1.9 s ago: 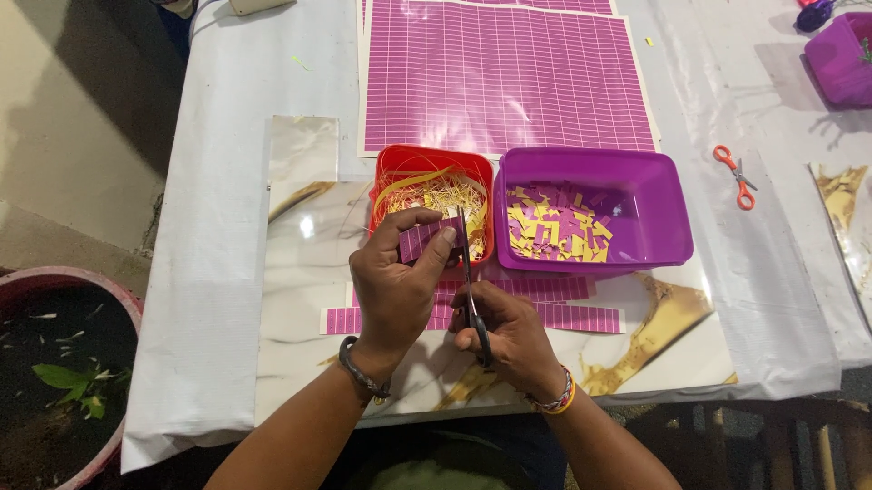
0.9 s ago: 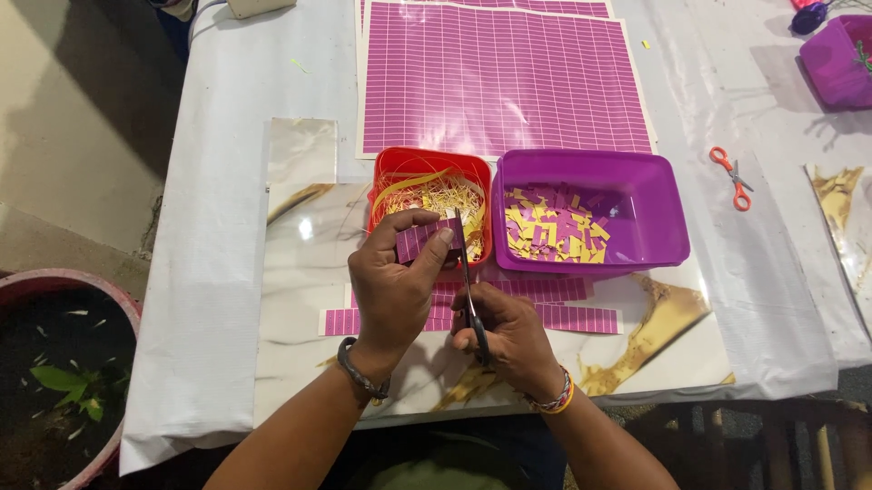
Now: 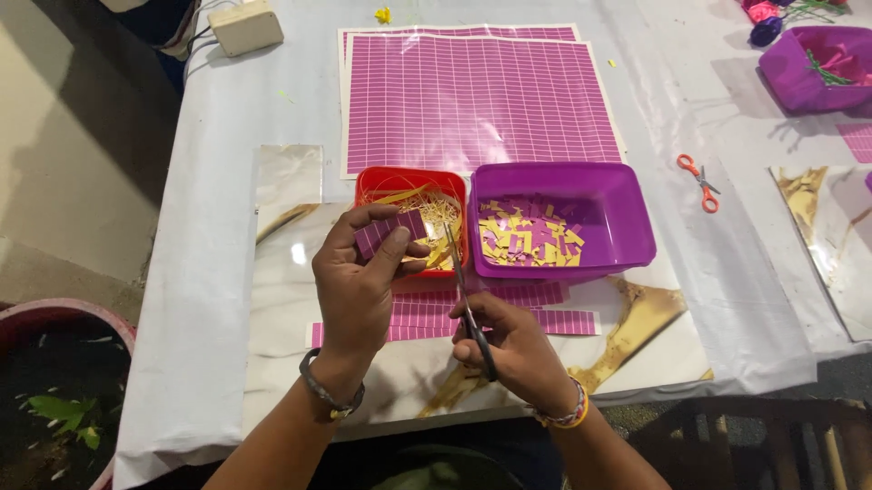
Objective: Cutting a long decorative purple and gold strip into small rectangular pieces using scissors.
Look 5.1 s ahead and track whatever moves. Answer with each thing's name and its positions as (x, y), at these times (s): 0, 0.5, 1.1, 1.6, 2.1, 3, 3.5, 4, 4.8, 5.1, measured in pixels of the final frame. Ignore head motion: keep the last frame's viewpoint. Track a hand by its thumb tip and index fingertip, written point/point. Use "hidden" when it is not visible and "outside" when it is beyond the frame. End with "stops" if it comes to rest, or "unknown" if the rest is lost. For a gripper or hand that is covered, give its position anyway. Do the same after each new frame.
black-handled scissors: (466, 308) (548, 296) (537, 295) (518, 301) stops
short purple and gold strip: (390, 234) (503, 223) (497, 236) (495, 236) (502, 242) stops
left hand: (402, 231)/(400, 213) (515, 224)/(503, 196) (507, 236)/(500, 217) (503, 234)/(497, 218) (515, 246)/(509, 227) stops
right hand: (449, 350)/(451, 322) (527, 334)/(519, 293) (510, 326)/(509, 291) (493, 333)/(495, 300) (497, 332)/(498, 304) (499, 331)/(501, 313) (501, 330)/(502, 313) (502, 336)/(502, 313) stops

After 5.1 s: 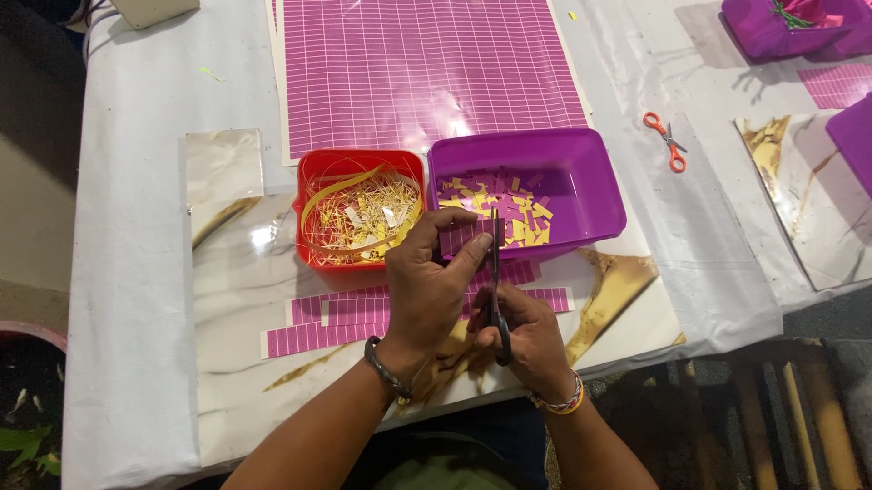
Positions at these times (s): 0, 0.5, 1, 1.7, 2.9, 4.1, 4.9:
black-handled scissors: (495, 293) (496, 293) (494, 291) (496, 288) (413, 289) (402, 302) (403, 302)
short purple and gold strip: (469, 235) (468, 236) (468, 235) (462, 235) (325, 218) (339, 238) (355, 248)
left hand: (483, 237)/(472, 217) (483, 237)/(472, 217) (484, 238)/(476, 218) (483, 237)/(472, 213) (333, 219)/(333, 208) (356, 231)/(350, 221) (372, 241)/(366, 235)
right hand: (468, 339)/(472, 310) (465, 338)/(472, 310) (464, 340)/(472, 314) (469, 325)/(476, 310) (394, 338)/(401, 309) (381, 350)/(382, 308) (380, 349)/(381, 312)

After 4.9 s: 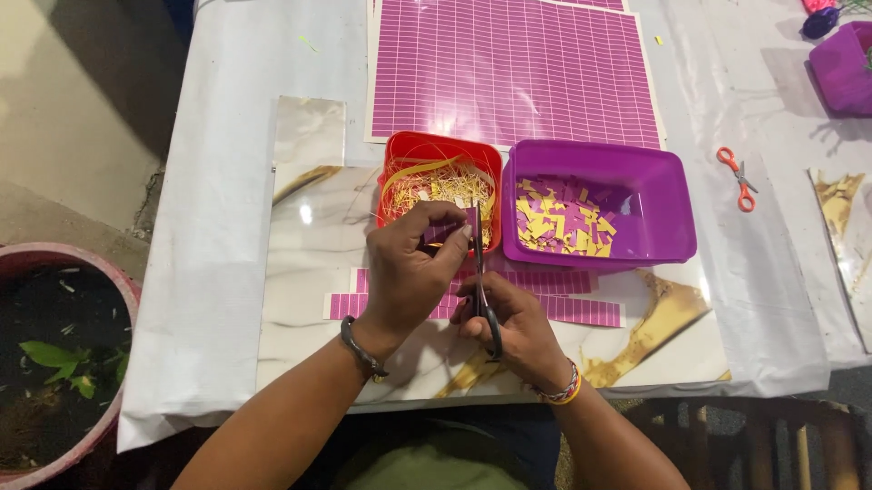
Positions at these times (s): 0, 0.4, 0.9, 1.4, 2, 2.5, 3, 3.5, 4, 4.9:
black-handled scissors: (481, 287) (481, 287) (481, 287) (482, 286) (482, 287) (484, 287) (486, 283) (563, 291) stops
short purple and gold strip: (451, 227) (452, 228) (451, 229) (452, 228) (453, 228) (454, 228) (443, 219) (508, 215) (567, 208) (556, 220)
left hand: (467, 224)/(464, 217) (467, 225)/(464, 219) (467, 227)/(464, 220) (468, 226)/(465, 219) (469, 226)/(466, 218) (469, 224)/(465, 217) (460, 215)/(458, 206) (520, 213)/(509, 174) (578, 207)/(568, 201) (564, 222)/(560, 216)
right hand: (457, 327)/(453, 294) (459, 327)/(456, 296) (457, 330)/(456, 299) (459, 333)/(459, 301) (458, 333)/(459, 305) (458, 331)/(461, 305) (464, 323)/(464, 299) (531, 330)/(534, 300) (533, 317)/(542, 296) (533, 318)/(533, 294)

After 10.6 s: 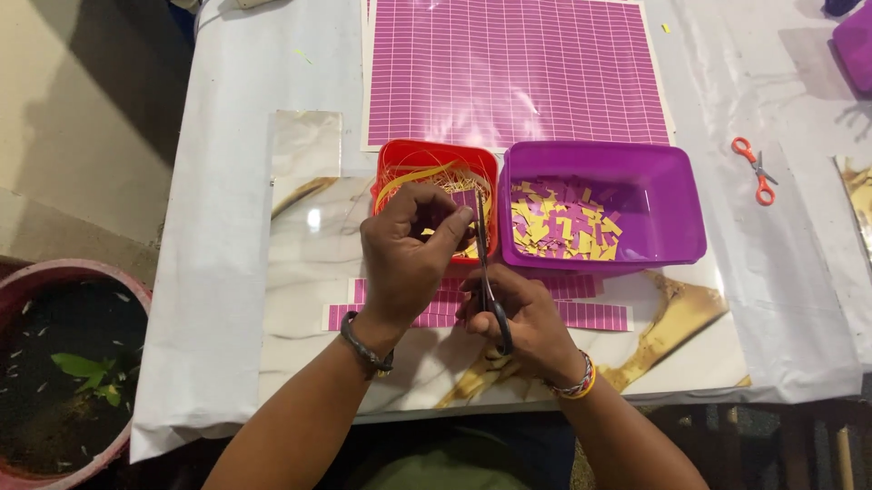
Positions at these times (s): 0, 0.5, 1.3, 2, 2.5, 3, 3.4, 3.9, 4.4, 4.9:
black-handled scissors: (485, 279) (486, 281) (488, 281) (488, 280) (488, 280) (489, 279) (489, 279) (488, 281) (546, 300) (568, 285)
short purple and gold strip: (462, 204) (461, 209) (465, 211) (466, 211) (466, 211) (466, 210) (466, 210) (459, 205) (499, 215) (564, 193)
left hand: (465, 208)/(454, 210) (462, 209)/(453, 213) (470, 212)/(459, 215) (471, 213)/(459, 217) (470, 213)/(458, 216) (470, 213)/(458, 215) (469, 214)/(458, 214) (463, 207)/(453, 208) (503, 225)/(490, 221) (568, 197)/(557, 194)
right hand: (461, 323)/(455, 288) (459, 326)/(453, 291) (462, 325)/(459, 292) (464, 325)/(462, 296) (460, 327)/(462, 301) (460, 327)/(465, 305) (459, 328)/(465, 305) (465, 319)/(464, 300) (517, 337)/(519, 308) (539, 314)/(543, 294)

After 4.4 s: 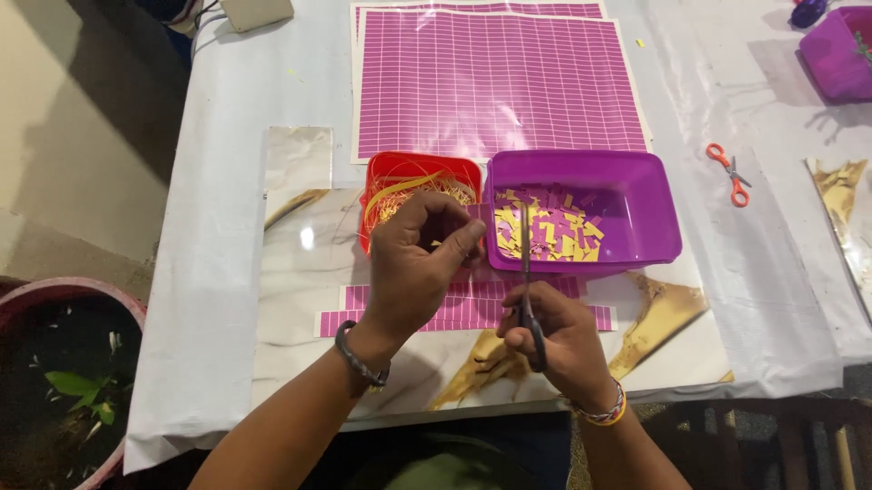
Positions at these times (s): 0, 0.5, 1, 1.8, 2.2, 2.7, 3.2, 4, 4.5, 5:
black-handled scissors: (526, 297) (549, 283) stops
short purple and gold strip: (477, 215) (538, 194) (537, 215) (548, 222) (552, 226) stops
left hand: (481, 224)/(469, 221) (542, 198)/(532, 195) (529, 216)/(532, 205) (535, 218)/(541, 210) (544, 227)/(545, 216) (552, 234)/(550, 223) stops
right hand: (499, 332)/(501, 305) (521, 312)/(526, 293) (523, 312)/(531, 293) (519, 323)/(522, 299) (519, 320)/(521, 298) (523, 320)/(523, 301) stops

